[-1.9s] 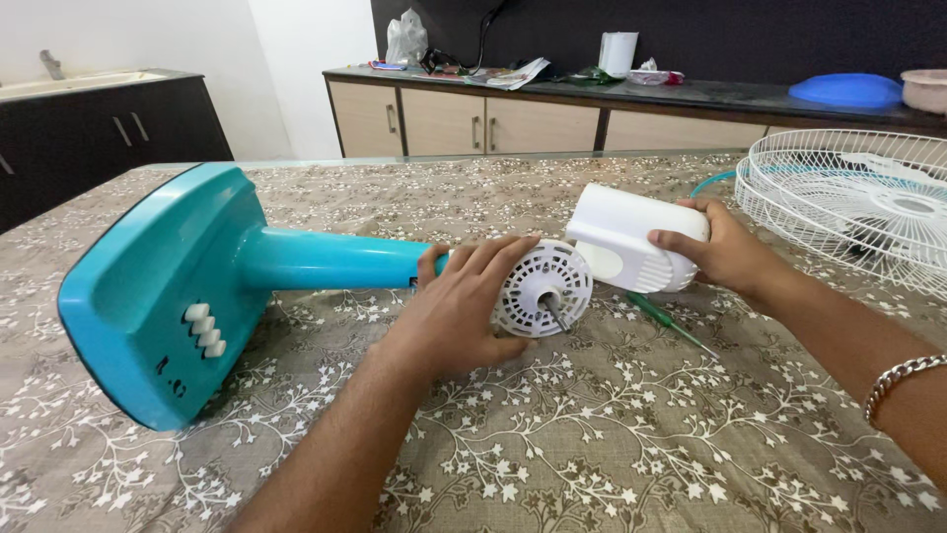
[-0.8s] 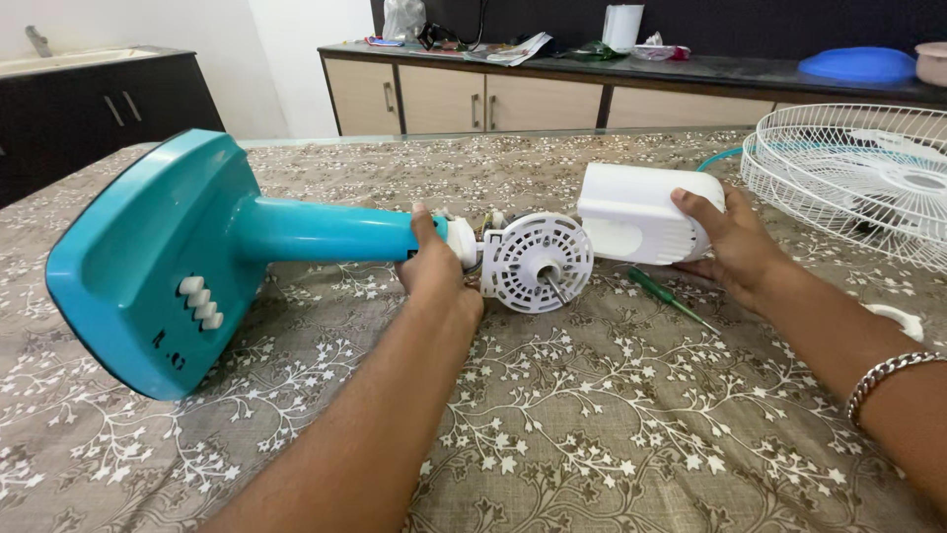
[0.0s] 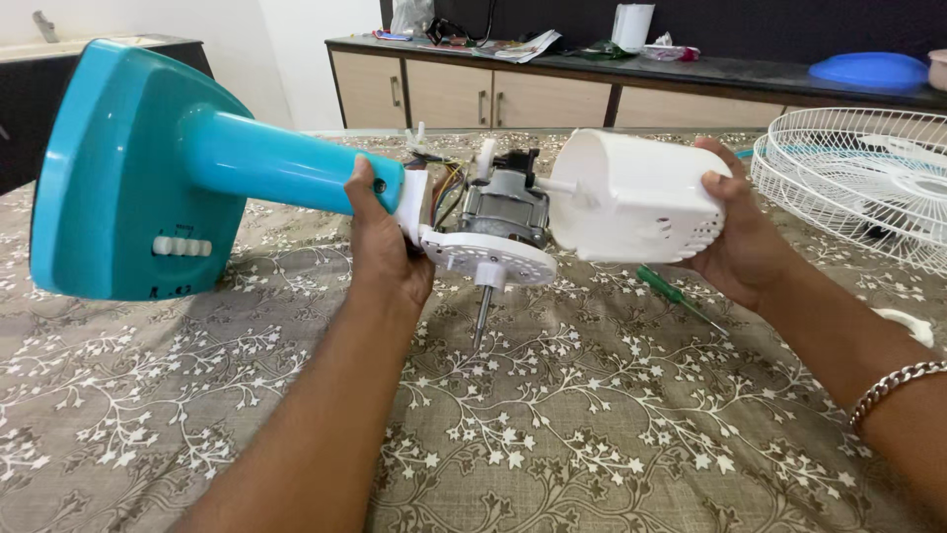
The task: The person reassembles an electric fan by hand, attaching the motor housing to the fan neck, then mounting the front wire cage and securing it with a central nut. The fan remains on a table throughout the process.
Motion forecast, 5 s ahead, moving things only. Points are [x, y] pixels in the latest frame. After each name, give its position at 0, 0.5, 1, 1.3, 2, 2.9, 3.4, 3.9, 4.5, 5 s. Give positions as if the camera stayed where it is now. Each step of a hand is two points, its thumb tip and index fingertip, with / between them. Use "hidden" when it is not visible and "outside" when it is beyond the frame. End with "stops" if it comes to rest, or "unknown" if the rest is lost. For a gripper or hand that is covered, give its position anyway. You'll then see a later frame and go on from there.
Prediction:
teal fan body with motor: [229, 154] [251, 154] [255, 152] [253, 151] [236, 155] [234, 159] [238, 157] [241, 146] [250, 139] [223, 133]
white plastic motor housing: [639, 197] [614, 236] [669, 198] [668, 219] [680, 220] [606, 219] [559, 205] [538, 228] [539, 236] [530, 228]
left hand: [354, 161]/[400, 164] [372, 183]/[418, 190] [372, 182]/[422, 191] [371, 184]/[419, 190] [351, 183]/[422, 184] [350, 187]/[424, 181] [350, 181]/[429, 183] [360, 175]/[445, 181] [365, 161]/[435, 177] [353, 158]/[411, 167]
right hand: [705, 175]/[695, 144] [645, 303]/[671, 152] [714, 221]/[736, 160] [738, 186]/[696, 169] [754, 182]/[729, 175] [656, 156]/[632, 180] [599, 138]/[584, 149] [573, 158]/[557, 185] [571, 187]/[563, 183] [567, 177]/[561, 181]

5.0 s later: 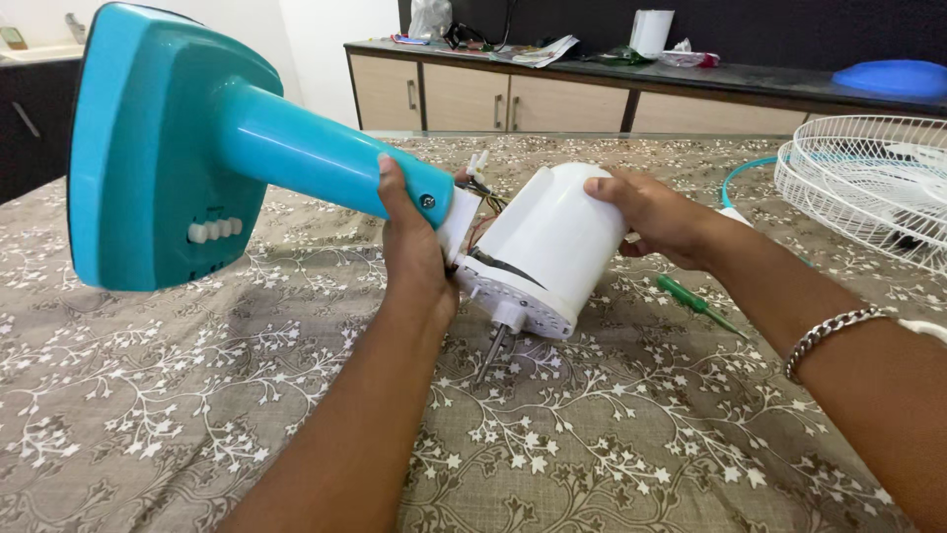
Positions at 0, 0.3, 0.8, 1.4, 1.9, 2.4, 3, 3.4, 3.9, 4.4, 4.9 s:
teal fan body with motor: [259, 136] [281, 90] [300, 155] [285, 224] [268, 259] [268, 257] [264, 259] [263, 260] [274, 242] [278, 245] [260, 239]
white plastic motor housing: [550, 237] [558, 240] [548, 245] [605, 236] [573, 269] [570, 264] [568, 265] [573, 258] [567, 254] [568, 252] [562, 221]
left hand: [382, 163]/[435, 174] [413, 145]/[479, 174] [406, 169]/[454, 204] [435, 174]/[475, 187] [458, 201]/[470, 222] [536, 230]/[491, 220] [544, 238]/[515, 178] [539, 239]/[521, 164] [538, 231]/[510, 159] [544, 224]/[505, 161] [517, 178]/[483, 159]
right hand: [591, 188]/[582, 191] [604, 190]/[580, 206] [601, 348]/[559, 210] [589, 265]/[645, 123] [603, 245]/[615, 169] [610, 236]/[601, 192] [556, 291]/[635, 164] [553, 272]/[637, 147] [555, 269]/[620, 169] [558, 268]/[626, 164] [546, 239]/[622, 112]

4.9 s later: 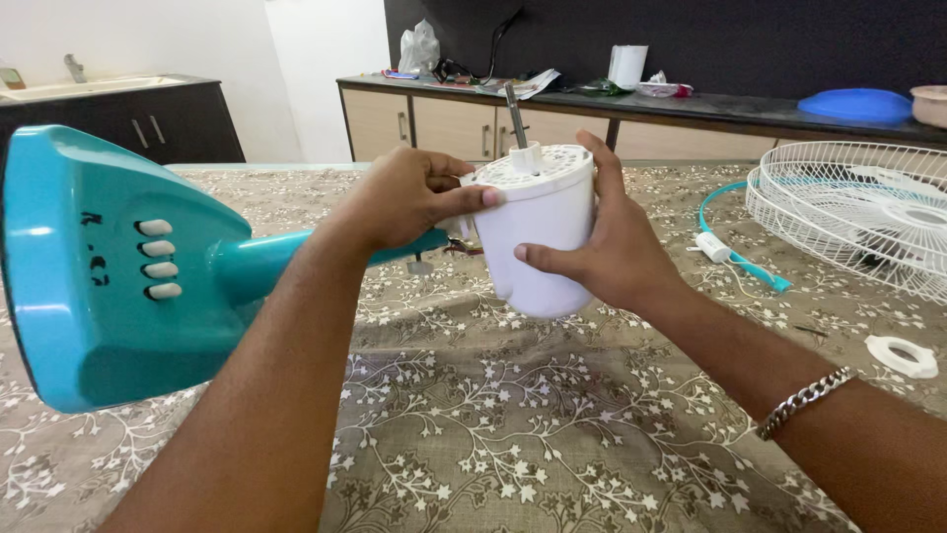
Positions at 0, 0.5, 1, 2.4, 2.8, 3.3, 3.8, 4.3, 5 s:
teal fan body with motor: [249, 269] [259, 278] [258, 284] [262, 295] [274, 280] [274, 283] [279, 281] [276, 276] [284, 275]
white plastic motor housing: [539, 244] [541, 278] [548, 283] [542, 292] [545, 296] [554, 298] stops
white wire fan cage with hub ring: [885, 206] [885, 206] [885, 206] [885, 206] [885, 206] [885, 206] [876, 206] [884, 200] [753, 35]
left hand: [494, 205]/[463, 187] [501, 252]/[465, 205] [522, 285]/[496, 180] [556, 291]/[526, 163] [552, 298]/[532, 166] [557, 302]/[539, 165] [563, 302]/[535, 166] [564, 302]/[509, 181] [546, 306]/[510, 180]
right hand: [524, 261]/[590, 142] [526, 300]/[583, 177] [531, 304]/[593, 200] [535, 303]/[585, 216] [575, 298]/[590, 216] [843, 230]/[888, 202] [899, 258]/[915, 242] [909, 244]/[924, 241] [871, 189]/[882, 201]

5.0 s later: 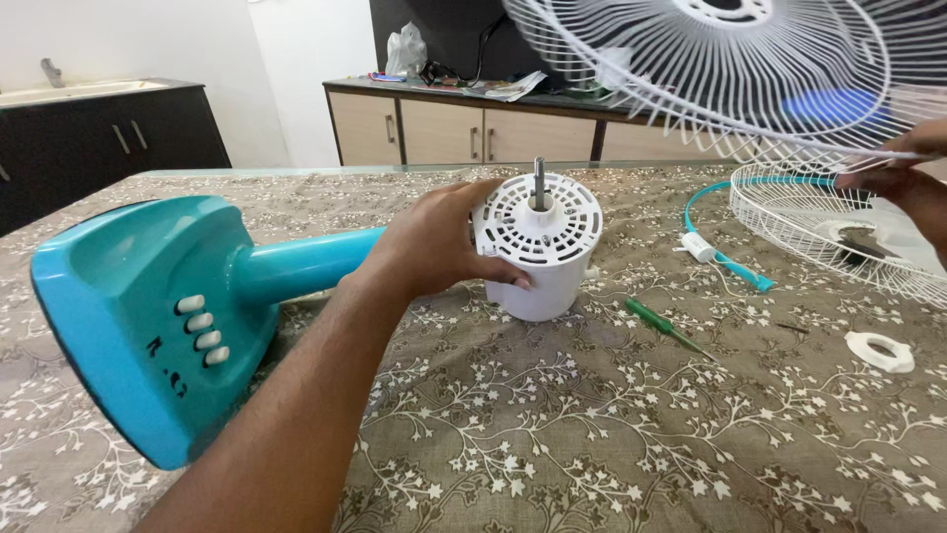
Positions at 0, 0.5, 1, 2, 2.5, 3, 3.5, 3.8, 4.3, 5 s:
teal fan body with motor: [271, 272] [254, 274] [261, 271] [225, 278] [249, 274] [249, 270] [262, 264] [250, 280] [243, 274] [252, 275]
white plastic motor housing: [537, 286] [531, 286] [527, 282] [521, 285] [521, 285] [521, 285] [521, 285] [521, 285] [521, 286] [527, 268]
white wire fan cage with hub ring: [725, 37] [498, 158] [521, 198] [526, 237] [525, 232] [520, 231] [525, 233] [529, 242] [536, 248] [536, 228]
left hand: [529, 300]/[494, 178] [494, 259]/[466, 182] [488, 219]/[469, 174] [288, 218]/[311, 198] [307, 284]/[325, 258] [312, 304]/[322, 279] [325, 286]/[204, 228] [514, 220]/[475, 166] [540, 220]/[535, 205] [547, 200]/[531, 191]
right hand: [841, 185]/[852, 197] [797, 320]/[804, 307] [778, 333]/[760, 301] [511, 168]/[517, 160] [516, 161]/[512, 158] [515, 160]/[509, 160] [516, 164]/[510, 160] [513, 169]/[522, 150] [662, 125]/[715, 30] [652, 94]/[651, 79]

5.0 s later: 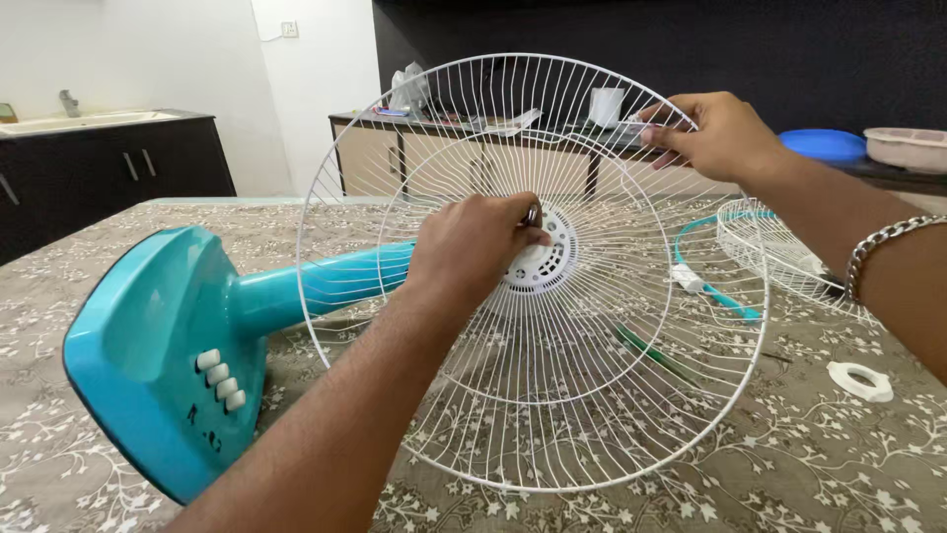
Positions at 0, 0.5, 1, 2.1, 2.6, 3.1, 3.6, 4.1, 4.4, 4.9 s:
white plastic ring nut: [860, 381] [860, 381] [860, 381] [618, 188] [532, 227] [529, 246] [539, 247] [533, 242] stops
left hand: [547, 235]/[532, 225] [550, 241]/[527, 240] [555, 242]/[529, 238] [552, 235]/[521, 201] [548, 243]/[522, 187] [564, 250]/[533, 207] [573, 273]/[529, 229] [560, 251]/[532, 194] [561, 253]/[533, 194] [566, 259]/[536, 194]
right hand: [645, 138]/[644, 124] [737, 95]/[709, 125] [803, 319]/[801, 306] [620, 224]/[631, 153] [531, 229]/[522, 211] [539, 226]/[531, 215] [532, 219]/[529, 206] [660, 194]/[704, 145] [707, 193]/[715, 183] [700, 185]/[699, 185]

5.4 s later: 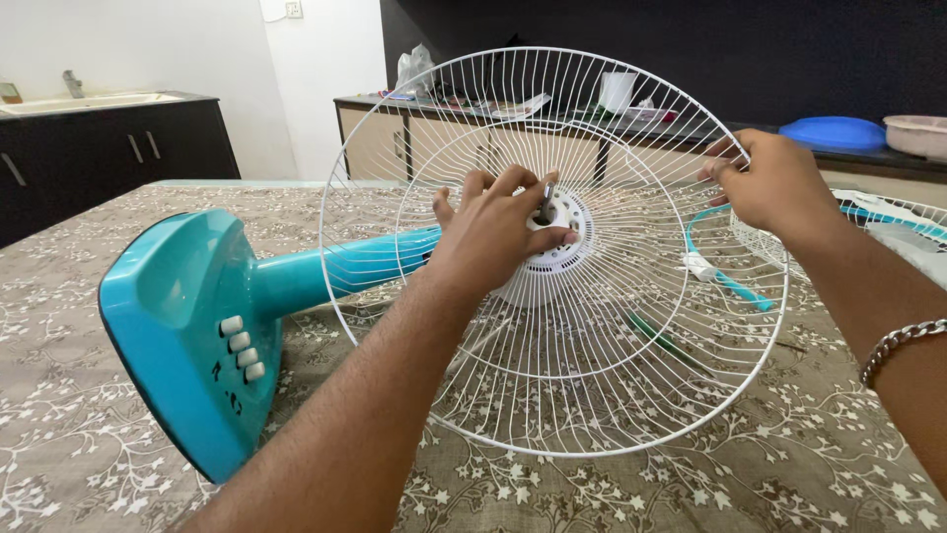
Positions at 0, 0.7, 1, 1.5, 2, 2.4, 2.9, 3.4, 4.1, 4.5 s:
left hand: [576, 239]/[556, 181] [569, 243]/[554, 180] [556, 244]/[562, 189] [584, 275]/[548, 178] [577, 286]/[539, 180] [564, 295]/[544, 182] [562, 295]/[528, 173] [560, 300]/[529, 174] stops
right hand: [712, 166]/[715, 170] [708, 155]/[729, 135] [711, 149]/[721, 128] [709, 145]/[717, 121] [658, 155]/[689, 115] [552, 260]/[559, 211] [531, 244]/[557, 175] [568, 227]/[609, 218] [567, 223]/[600, 197] [533, 261]/[546, 188]

